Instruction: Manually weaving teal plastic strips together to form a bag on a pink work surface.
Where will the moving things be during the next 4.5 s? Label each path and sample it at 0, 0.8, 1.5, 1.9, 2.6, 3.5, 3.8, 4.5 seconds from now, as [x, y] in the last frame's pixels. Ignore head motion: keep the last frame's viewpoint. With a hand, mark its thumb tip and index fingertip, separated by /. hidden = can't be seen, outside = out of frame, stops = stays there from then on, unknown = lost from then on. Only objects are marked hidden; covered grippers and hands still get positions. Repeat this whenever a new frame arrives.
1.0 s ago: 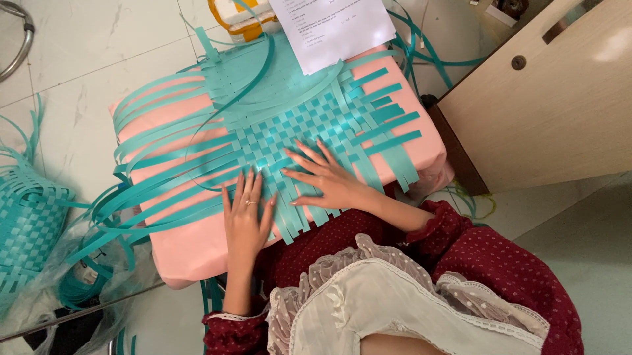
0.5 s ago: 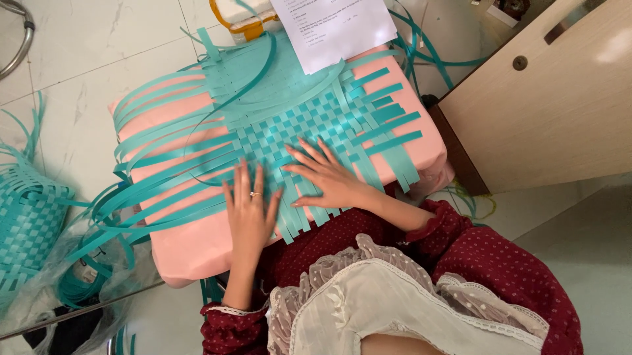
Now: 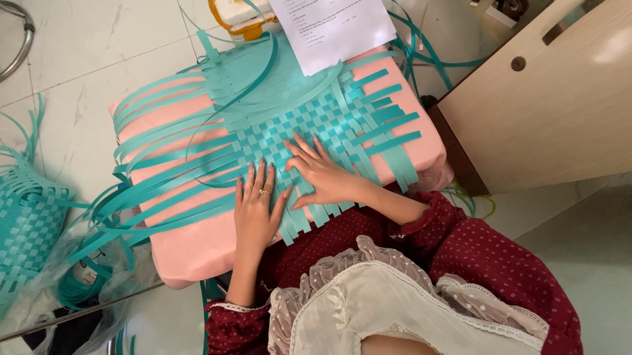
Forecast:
left hand: [290, 192]/[273, 166] [279, 194]/[278, 172] [278, 191]/[277, 177] [283, 192]/[275, 174] [285, 194]/[269, 172] [290, 199]/[259, 167] stops

